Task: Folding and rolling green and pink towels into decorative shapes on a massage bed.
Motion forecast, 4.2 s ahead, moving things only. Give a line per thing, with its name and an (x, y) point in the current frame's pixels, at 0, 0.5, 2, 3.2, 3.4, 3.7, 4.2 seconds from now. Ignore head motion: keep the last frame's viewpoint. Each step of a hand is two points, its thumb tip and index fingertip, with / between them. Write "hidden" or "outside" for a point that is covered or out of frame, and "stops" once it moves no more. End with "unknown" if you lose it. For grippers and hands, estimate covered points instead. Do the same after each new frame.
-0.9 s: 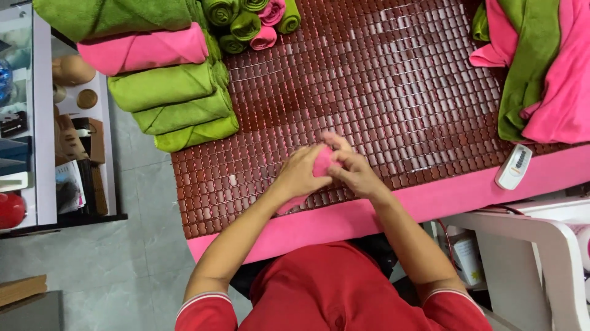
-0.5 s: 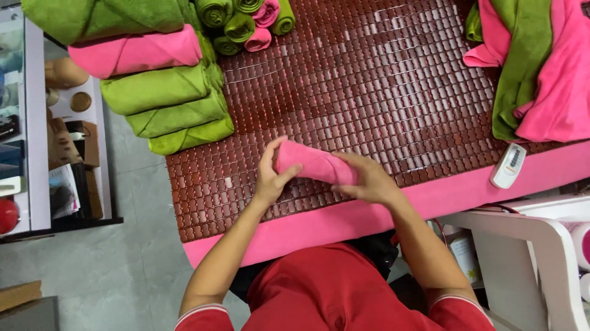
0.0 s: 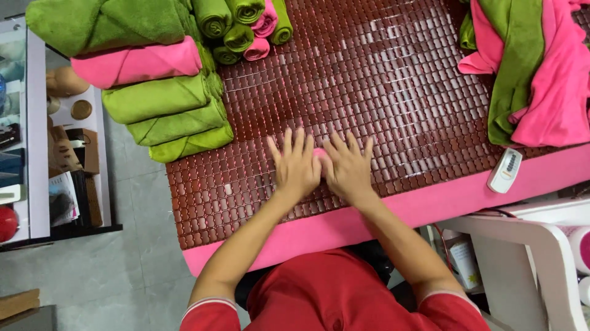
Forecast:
small rolled pink towel: (319, 156) (321, 171) (322, 172) (319, 173) (321, 164) (320, 163) (321, 157)
left hand: (315, 155)/(311, 135) (312, 177)/(312, 149) (309, 194)/(304, 163) (303, 193)/(304, 156) (304, 188)/(303, 156) (306, 194)/(304, 153) (265, 166)/(266, 140)
right hand: (320, 154)/(323, 140) (320, 183)/(328, 153) (331, 184)/(336, 147) (337, 193)/(334, 152) (342, 178)/(342, 139) (344, 172)/(335, 145) (349, 163)/(340, 137)

